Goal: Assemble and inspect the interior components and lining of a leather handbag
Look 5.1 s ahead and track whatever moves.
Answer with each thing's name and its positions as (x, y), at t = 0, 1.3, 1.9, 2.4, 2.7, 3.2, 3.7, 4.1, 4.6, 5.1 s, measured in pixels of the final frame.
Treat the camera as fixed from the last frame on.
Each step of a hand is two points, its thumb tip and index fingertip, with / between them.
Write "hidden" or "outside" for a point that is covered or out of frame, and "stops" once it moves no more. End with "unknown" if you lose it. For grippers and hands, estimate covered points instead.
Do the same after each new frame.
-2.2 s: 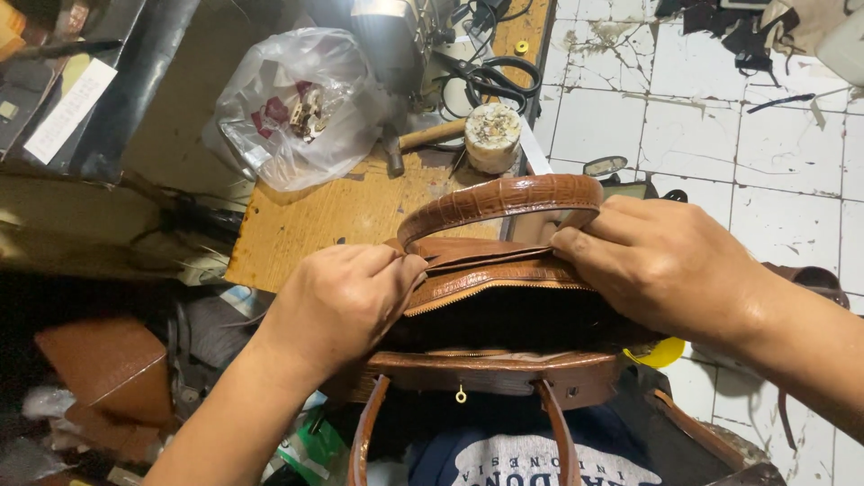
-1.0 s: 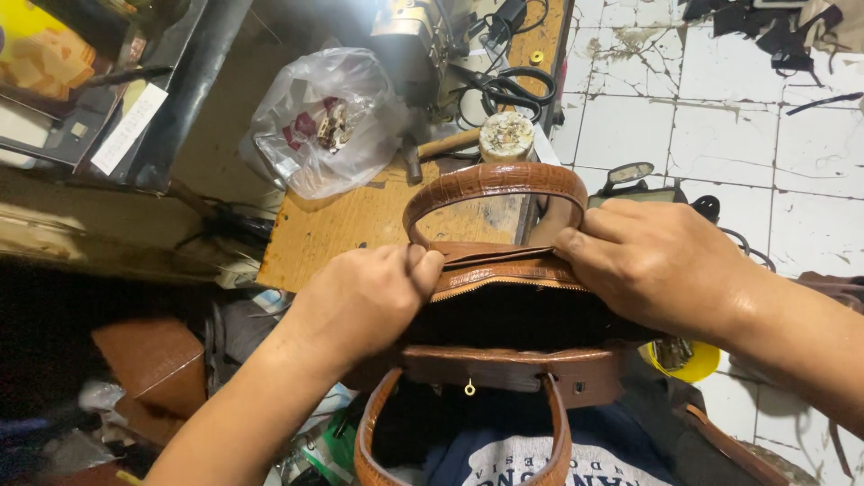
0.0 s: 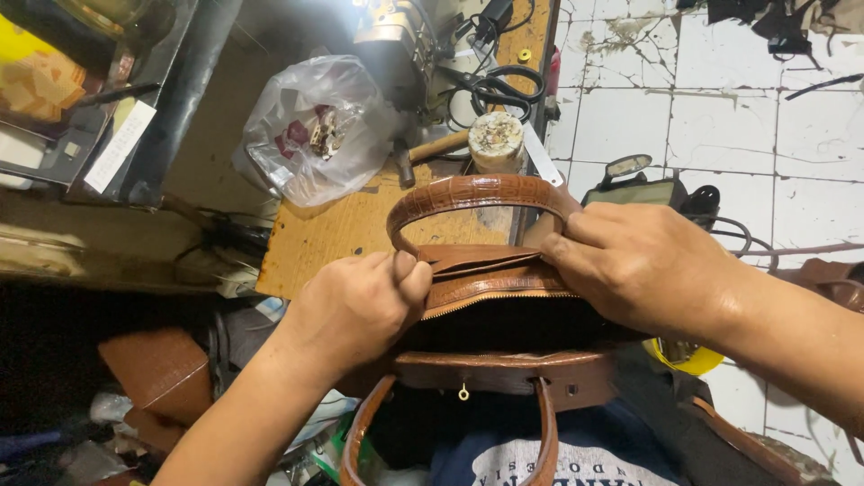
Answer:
brown leather handbag with zippered lining: (481, 320) (480, 322) (471, 322) (468, 322) (468, 321) (461, 322) (471, 307) (471, 306) (468, 311) (492, 299)
left hand: (407, 276)/(403, 290) (423, 275)/(430, 281) (423, 273)/(426, 281) (430, 269)/(429, 277) (438, 275)/(431, 281) (441, 266)/(445, 271) (466, 248)/(461, 248) (462, 235)/(469, 241) (454, 245)/(459, 247) (481, 246)/(469, 242)
right hand: (554, 257)/(553, 250) (571, 251)/(551, 241) (555, 266)/(536, 250) (540, 276)/(510, 244) (517, 268)/(514, 262) (493, 268)/(492, 264) (510, 243)/(507, 245) (531, 237)/(524, 238) (564, 237)/(554, 236) (572, 236)/(566, 237)

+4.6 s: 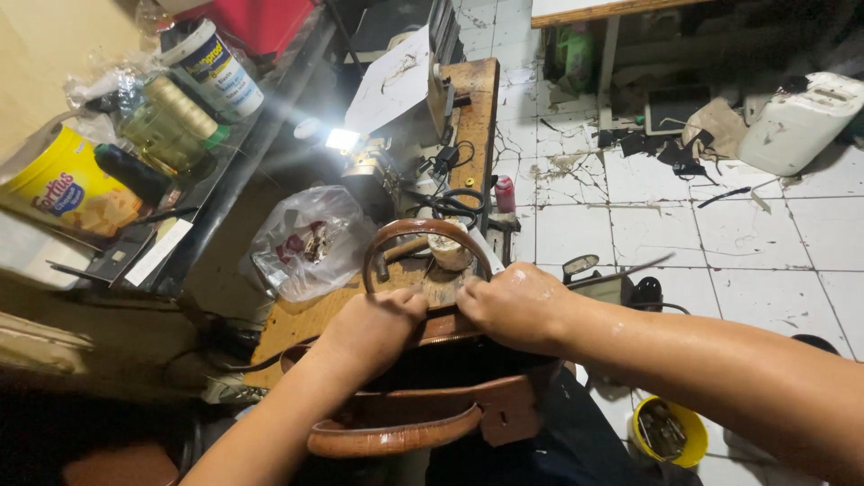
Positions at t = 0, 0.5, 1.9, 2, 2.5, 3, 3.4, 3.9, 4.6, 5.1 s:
brown leather handbag with zippered lining: (421, 364) (438, 350) (437, 356) (437, 359) (436, 360) (434, 358) (433, 366) (432, 357) (434, 363) (429, 371)
left hand: (411, 314)/(415, 316) (431, 314)/(422, 311) (479, 308)/(459, 306) (479, 307)/(457, 306) (480, 305)/(458, 309) (479, 308)/(457, 312) (474, 309)/(459, 313) (472, 308)/(458, 312) (468, 313)/(451, 314) (442, 312)/(438, 320)
right hand: (484, 297)/(479, 299) (484, 293)/(482, 295) (519, 288)/(519, 289) (523, 287)/(524, 290) (528, 306)/(544, 312) (539, 303)/(532, 303) (529, 300)/(526, 300) (508, 297)/(511, 298) (494, 302)/(506, 302) (472, 311)/(479, 309)

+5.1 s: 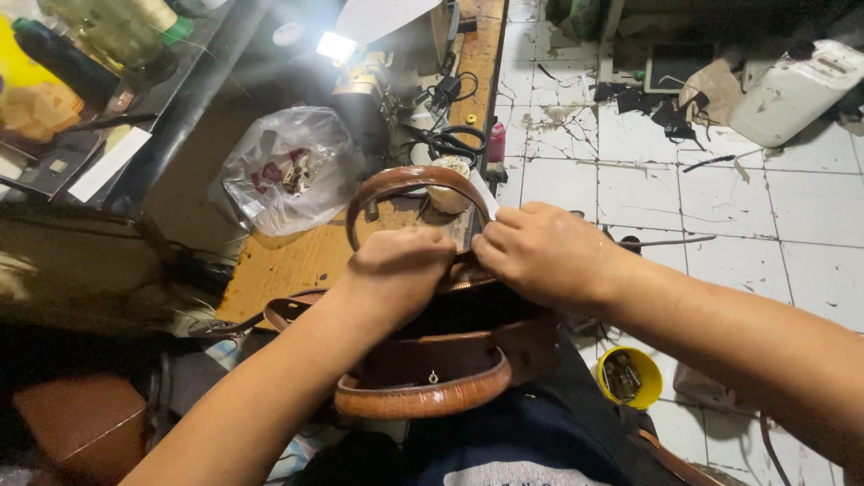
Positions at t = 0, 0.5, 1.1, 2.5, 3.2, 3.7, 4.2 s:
brown leather handbag with zippered lining: (432, 313) (439, 322) (433, 321) (433, 321) (409, 321) (421, 306) (415, 314)
left hand: (447, 252)/(442, 261) (412, 278)/(416, 282) (360, 290)/(356, 299) (367, 297)/(355, 302) (349, 297)/(329, 303) (355, 283)/(337, 276) (353, 293)/(353, 264)
right hand: (487, 251)/(493, 250) (460, 268)/(452, 268) (416, 275)/(422, 272) (401, 287)/(410, 282) (522, 271)/(500, 252) (507, 373)/(514, 321) (541, 334)/(565, 295)

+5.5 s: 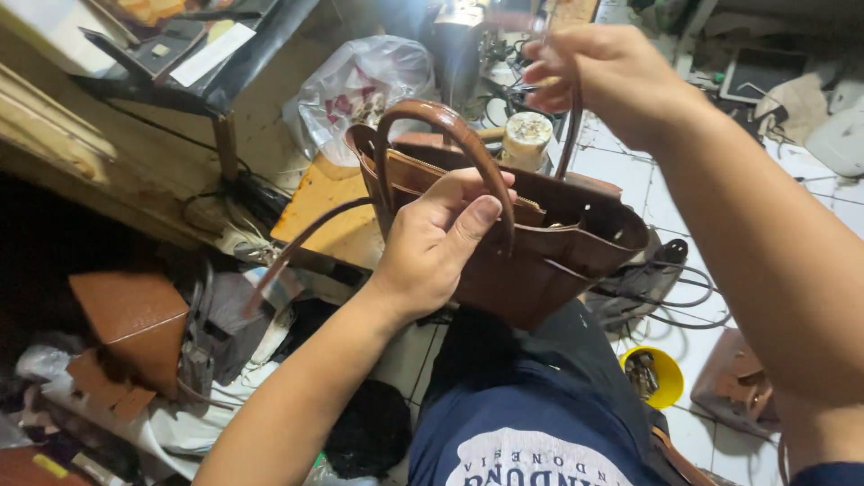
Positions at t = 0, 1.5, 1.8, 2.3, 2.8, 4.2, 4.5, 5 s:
brown leather handbag with zippered lining: (499, 229) (495, 208) (497, 203) (502, 209) (470, 208) stops
left hand: (492, 206)/(508, 189) (488, 201)/(489, 200) (485, 201)/(483, 200) (489, 214)/(496, 197) (464, 277)/(510, 256) (459, 406)/(438, 368) (459, 399)/(443, 370) (356, 329)/(352, 308)
right hand: (536, 65)/(520, 69) (577, 195)/(565, 189) (587, 175)/(578, 167) (566, 294)/(602, 244) (535, 264)/(546, 242) (596, 367)/(615, 331) (589, 364)/(597, 329) (590, 350)/(599, 327)

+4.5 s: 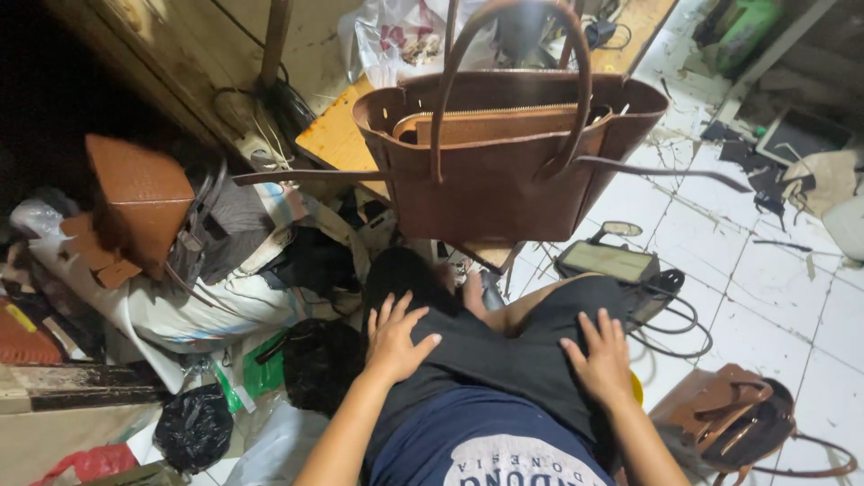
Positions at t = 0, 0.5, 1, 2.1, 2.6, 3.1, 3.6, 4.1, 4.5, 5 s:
brown leather handbag with zippered lining: (499, 155) (499, 155) (498, 163) (494, 169) (494, 170) (497, 168) (498, 166) (502, 166) (500, 172) (510, 173)
left hand: (435, 338)/(427, 309) (368, 215)/(369, 196) (430, 104)/(446, 71) (422, 142)/(434, 125) (432, 122)/(428, 130) (439, 125)/(430, 132) (455, 148)/(456, 138) (477, 154)/(476, 147) (476, 152)/(469, 145) (430, 142)/(417, 137)
right hand: (564, 344)/(581, 314) (568, 335)/(582, 317) (670, 255)/(675, 244) (595, 126)/(599, 118) (591, 129)/(587, 129) (593, 142)/(566, 140) (530, 159)/(526, 151) (512, 157)/(519, 160) (498, 168)/(501, 159) (525, 160)/(539, 158)

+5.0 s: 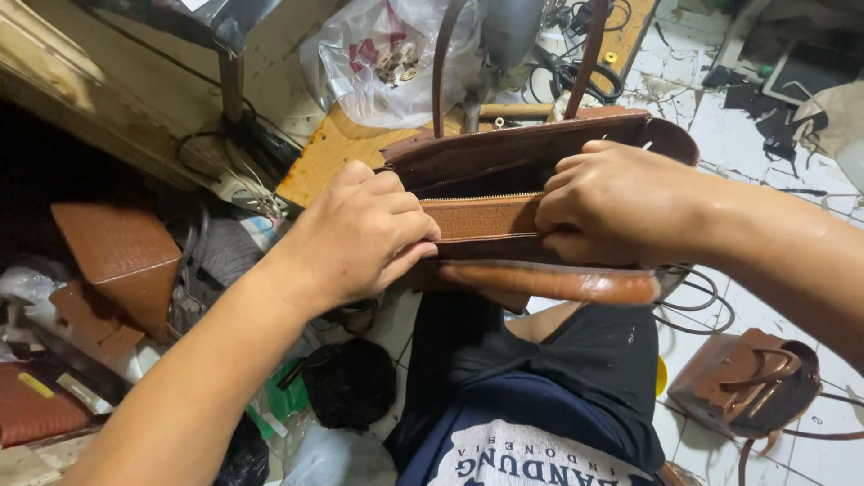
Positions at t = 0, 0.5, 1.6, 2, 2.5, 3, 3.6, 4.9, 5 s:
brown leather handbag with zippered lining: (520, 209) (522, 208) (521, 204) (517, 207) (511, 212) (509, 211) (523, 171) (532, 201) (534, 206)
left hand: (437, 248)/(422, 241) (418, 248)/(410, 240) (404, 238)/(388, 237) (396, 252)/(386, 244) (392, 260)/(388, 241) (387, 253)/(383, 251) (486, 211)/(497, 201) (475, 215)/(478, 190) (481, 249)/(476, 189)
right hand: (548, 244)/(564, 239) (604, 256)/(605, 236) (633, 231)/(634, 230) (626, 233)/(615, 226) (628, 230)/(626, 219) (623, 243)/(624, 230) (635, 231)/(611, 206) (589, 204)/(579, 204) (589, 199)/(576, 196)

